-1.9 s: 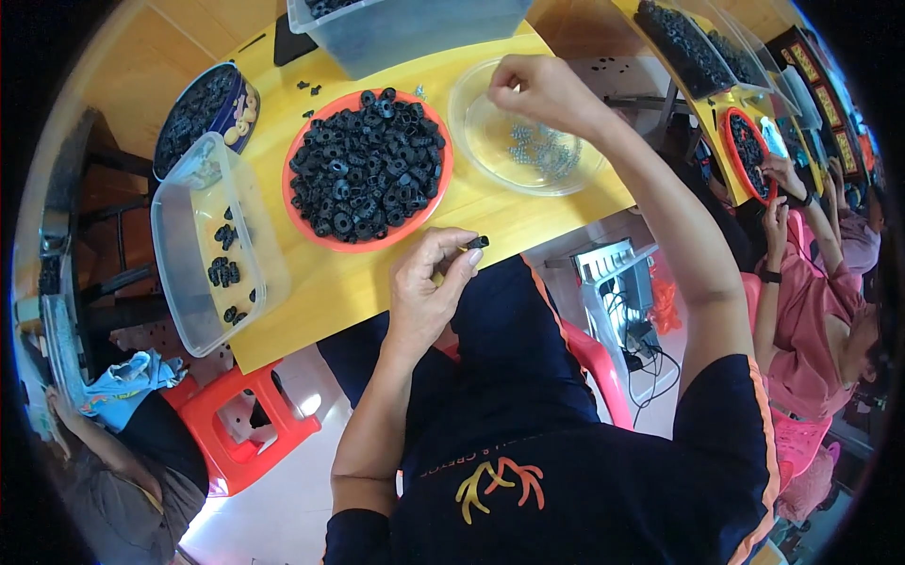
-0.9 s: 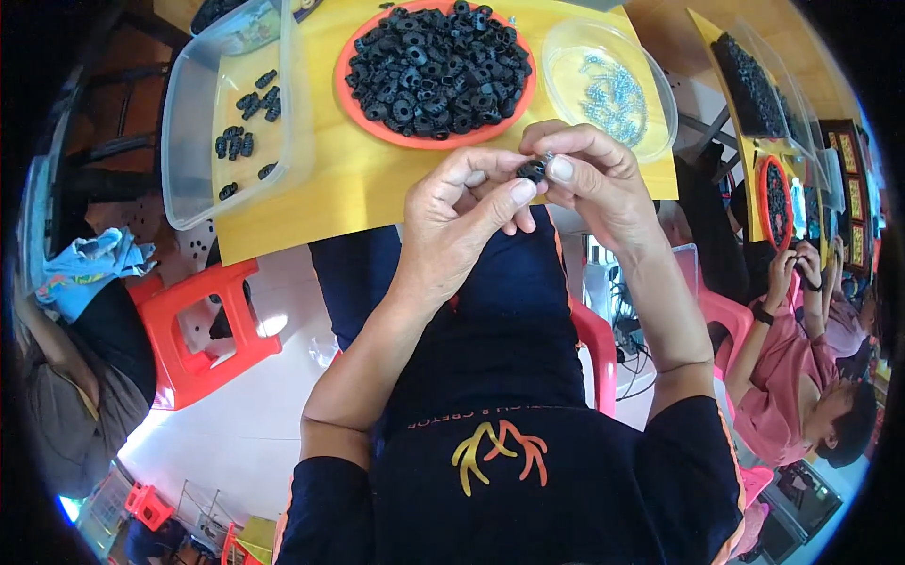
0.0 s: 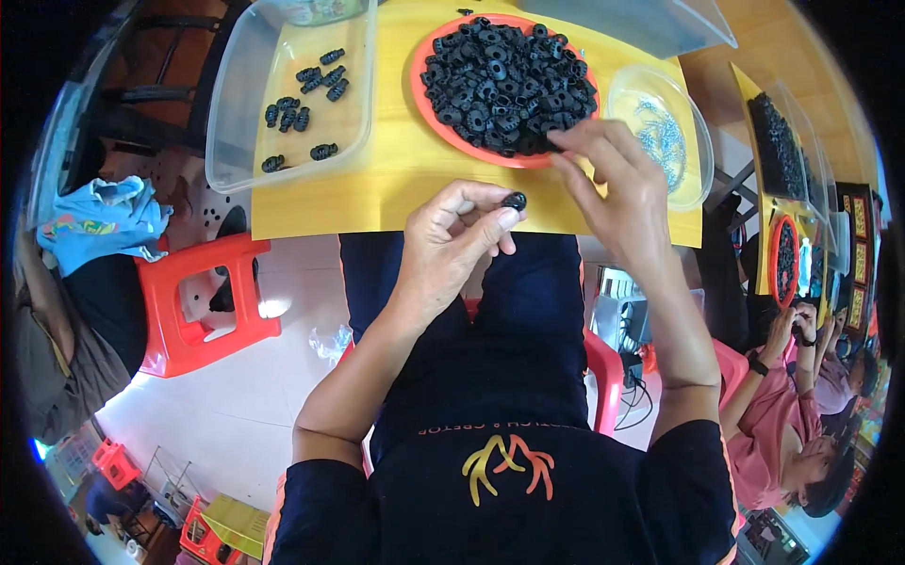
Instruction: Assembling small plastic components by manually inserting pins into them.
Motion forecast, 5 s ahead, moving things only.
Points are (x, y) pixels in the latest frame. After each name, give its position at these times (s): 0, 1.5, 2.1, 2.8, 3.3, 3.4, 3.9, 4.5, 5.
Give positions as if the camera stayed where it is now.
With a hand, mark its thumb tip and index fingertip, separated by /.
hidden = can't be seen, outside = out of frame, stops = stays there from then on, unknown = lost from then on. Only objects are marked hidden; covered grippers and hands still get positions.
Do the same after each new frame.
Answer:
black plastic cord lock body: (515, 202) (500, 201) (528, 189) (547, 190) (545, 198) (543, 203) (538, 210) (559, 225) (577, 236)
black plastic plunger: hidden hidden (559, 147) (564, 182) (560, 187) (559, 192) (550, 206) (575, 219) (588, 231)
left hand: (509, 216)/(509, 200) (496, 214)/(496, 199) (519, 204)/(519, 182) (541, 203)/(538, 180) (537, 208)/(537, 190) (535, 212)/(536, 195) (531, 214)/(535, 200) (546, 230)/(553, 209) (562, 241)/(568, 225)
right hand: (564, 164)/(563, 142) (493, 99)/(503, 90) (576, 141)/(548, 122) (586, 180)/(566, 167) (566, 195)/(566, 182) (566, 199)/(567, 188) (558, 212)/(560, 203) (577, 237)/(595, 238) (596, 242)/(593, 261)

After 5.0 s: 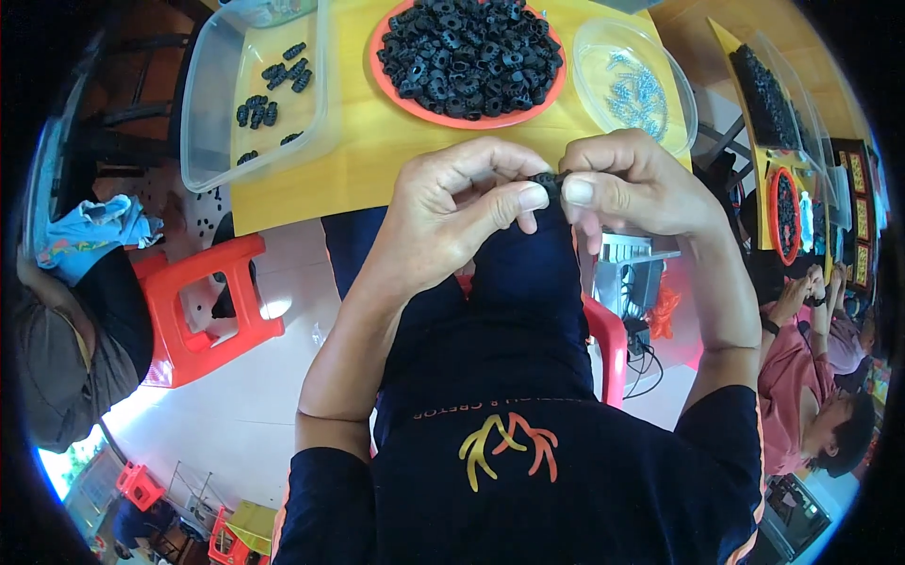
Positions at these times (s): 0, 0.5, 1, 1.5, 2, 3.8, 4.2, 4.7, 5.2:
black plastic cord lock body: (544, 184) (545, 180) (553, 184) (538, 168) (539, 179) (301, 101) stops
black plastic cord lock body: hidden hidden hidden hidden hidden (485, 93) (508, 148) (527, 169) (527, 174)
left hand: (534, 194)/(540, 178) (543, 201)/(555, 164) (547, 198)/(559, 160) (529, 183)/(543, 145) (523, 195)/(531, 154) (478, 123)/(473, 87) (497, 158)/(500, 138) (522, 179)/(525, 160) (522, 186)/(524, 168)
right hand: (568, 189)/(571, 214) (584, 165)/(527, 160) (593, 164)/(525, 175) (580, 143)/(518, 157) (563, 152)/(490, 143) (503, 107)/(495, 84) (539, 161)/(537, 142) (652, 85)/(651, 79) (620, 73)/(623, 71)

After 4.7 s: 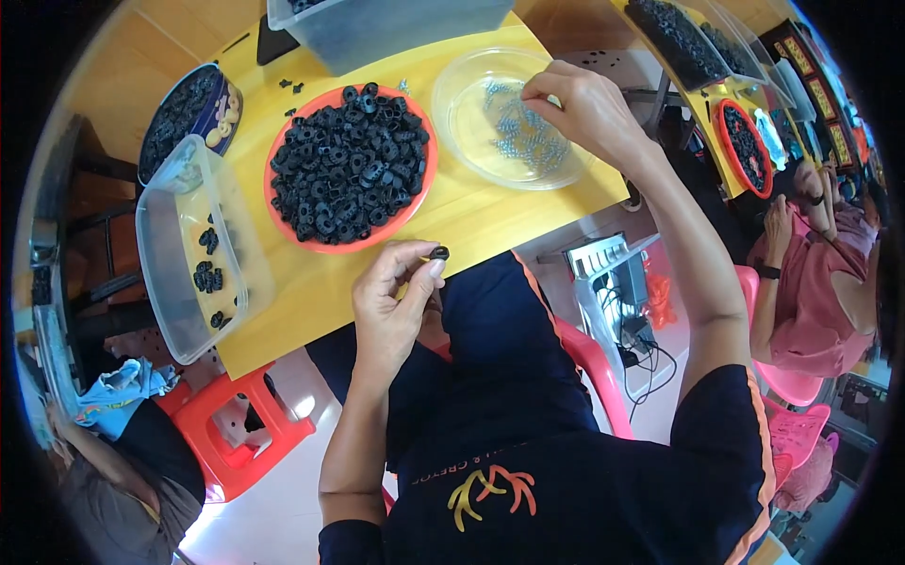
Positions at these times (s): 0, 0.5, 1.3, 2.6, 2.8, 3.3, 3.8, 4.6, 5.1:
black plastic cord lock body: (438, 254) (442, 257) (453, 238) (389, 282) (375, 277) (373, 281) (360, 273) (385, 268) (394, 275)
black plastic plunger: hidden hidden hidden hidden hidden hidden (335, 192) (386, 256) (396, 264)
left hand: (436, 266)/(433, 247) (440, 271)/(438, 252) (449, 253)/(447, 230) (387, 293)/(386, 276) (374, 290)/(373, 274) (374, 291)/(373, 273) (359, 287)/(357, 268) (384, 281)/(382, 259) (392, 288)/(390, 266)
right hand: (539, 100)/(537, 92) (506, 101)/(509, 96) (487, 167)/(461, 161) (416, 284)/(388, 261) (370, 205)/(361, 195) (356, 192)/(350, 184) (336, 191)/(332, 183) (398, 259)/(387, 244) (407, 271)/(397, 251)

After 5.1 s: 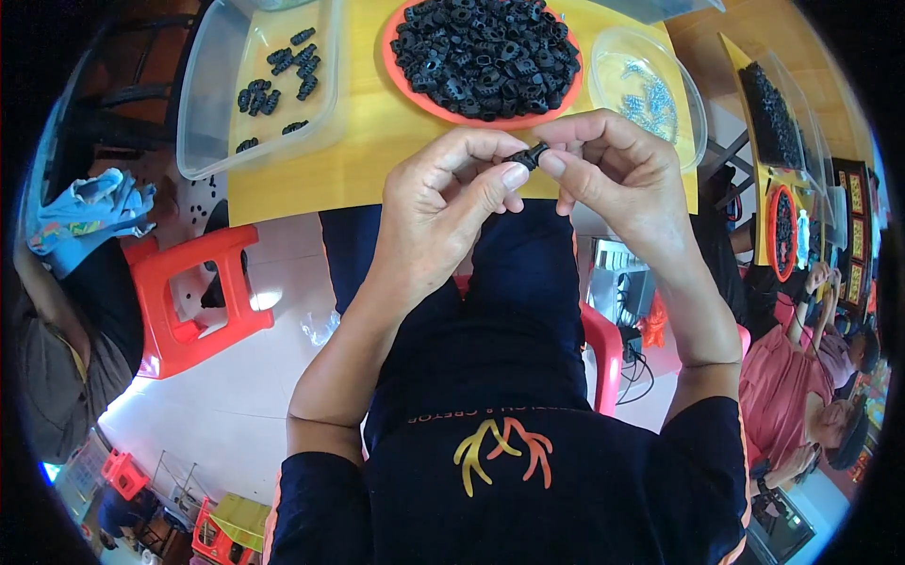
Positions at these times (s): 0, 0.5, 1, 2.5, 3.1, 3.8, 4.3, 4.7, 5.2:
black plastic cord lock body: (522, 161) (522, 165) (523, 172) (519, 170) (515, 179) (532, 181) (534, 186) (250, 83) (289, 101)
black plastic plunger: (539, 150) (540, 153) (540, 166) (537, 165) (535, 177) (558, 180) (562, 181) (265, 78) hidden
left hand: (516, 172)/(518, 151) (515, 172)/(517, 153) (515, 180)/(520, 167) (512, 173)/(515, 161) (508, 182)/(513, 164) (527, 194)/(535, 162) (527, 195)/(536, 158) (245, 90)/(229, 56) (449, 154)/(452, 123)
right hand: (553, 160)/(542, 140) (549, 169)/(543, 151) (548, 177)/(553, 173) (547, 169)/(550, 177) (551, 177)/(538, 180) (571, 167)/(525, 186) (596, 177)/(529, 185) (543, 122)/(530, 117) (473, 92)/(485, 72)

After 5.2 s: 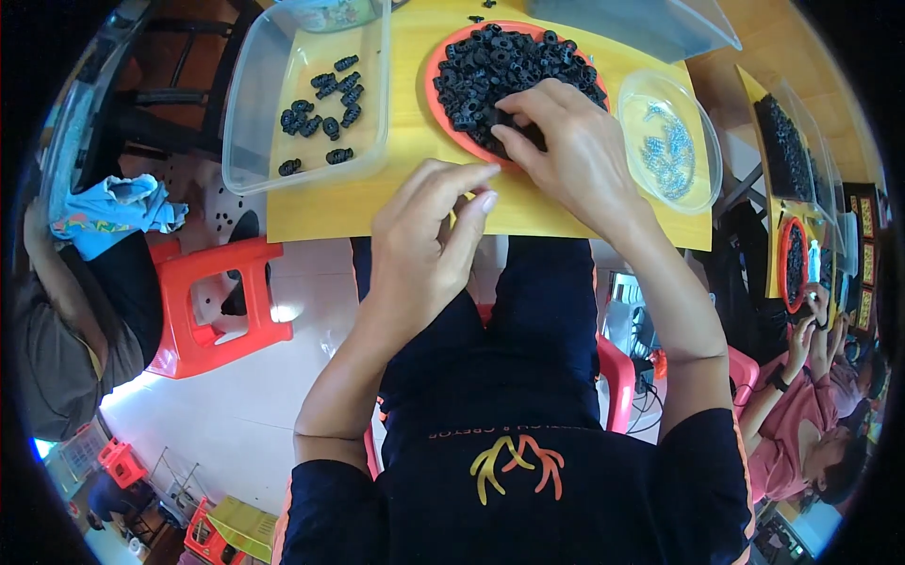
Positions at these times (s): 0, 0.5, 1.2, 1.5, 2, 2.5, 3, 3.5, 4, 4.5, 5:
black plastic cord lock body: hidden (563, 184) (583, 232) (572, 220) (576, 209) (584, 216) (567, 215) (515, 191) (499, 183) (530, 185) (561, 206)
black plastic plunger: hidden hidden hidden hidden hidden hidden hidden hidden (507, 106) (566, 168) (582, 204)
small metal spring: hidden hidden hidden hidden (645, 113) (597, 207) hidden hidden hidden hidden hidden
left hand: (482, 195)/(487, 166) (541, 208)/(557, 170) (569, 239)/(574, 209) (563, 231)/(570, 213) (571, 220)/(578, 203) (573, 225)/(579, 205) (557, 223)/(565, 206) (511, 199)/(516, 186) (495, 192)/(498, 176) (523, 194)/(528, 172) (553, 215)/(558, 188)
right hand: (505, 134)/(516, 114) (565, 199)/(568, 180) (606, 245)/(609, 224) (661, 134)/(660, 124) (653, 125)/(652, 116) (609, 213)/(595, 190) (583, 225)/(584, 201) (536, 138)/(527, 121) (516, 110)/(509, 99) (586, 168)/(556, 150) (600, 203)/(580, 188)

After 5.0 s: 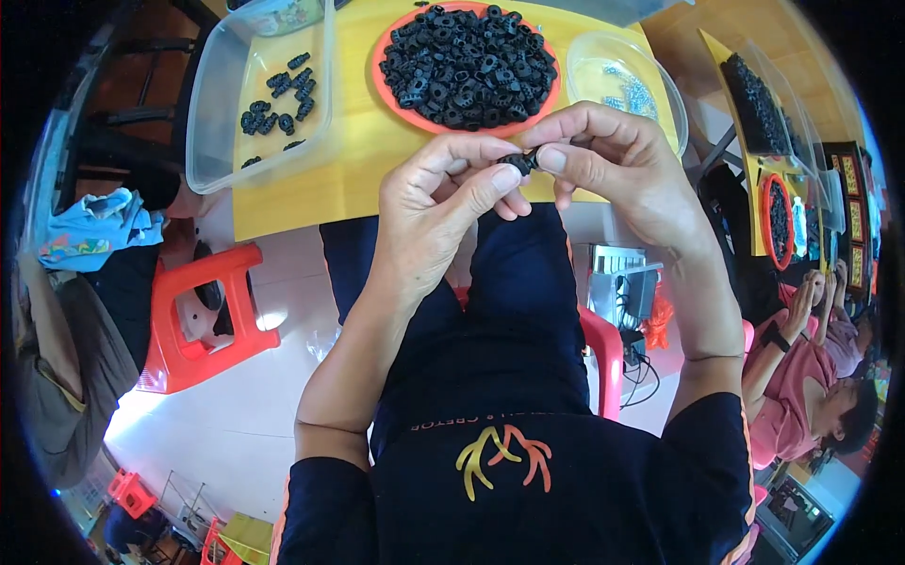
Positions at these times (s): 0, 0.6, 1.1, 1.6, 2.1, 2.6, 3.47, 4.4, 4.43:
black plastic plunger: (533, 157) (528, 172) (516, 161) (522, 153) (532, 158) (538, 157) hidden (523, 174) (524, 176)
left hand: (506, 173)/(509, 147) (501, 180)/(508, 158) (500, 169)/(500, 155) (501, 165)/(504, 148) (506, 178)/(509, 156) (515, 176)/(519, 151) (514, 186)/(516, 153) (510, 193)/(499, 177) (512, 192)/(500, 177)
right hand: (550, 152)/(530, 142) (543, 177)/(539, 165) (527, 164)/(535, 155) (540, 161)/(523, 138) (562, 124)/(505, 136) (552, 129)/(518, 170) (544, 135)/(506, 164) (527, 173)/(539, 170) (526, 174)/(539, 169)

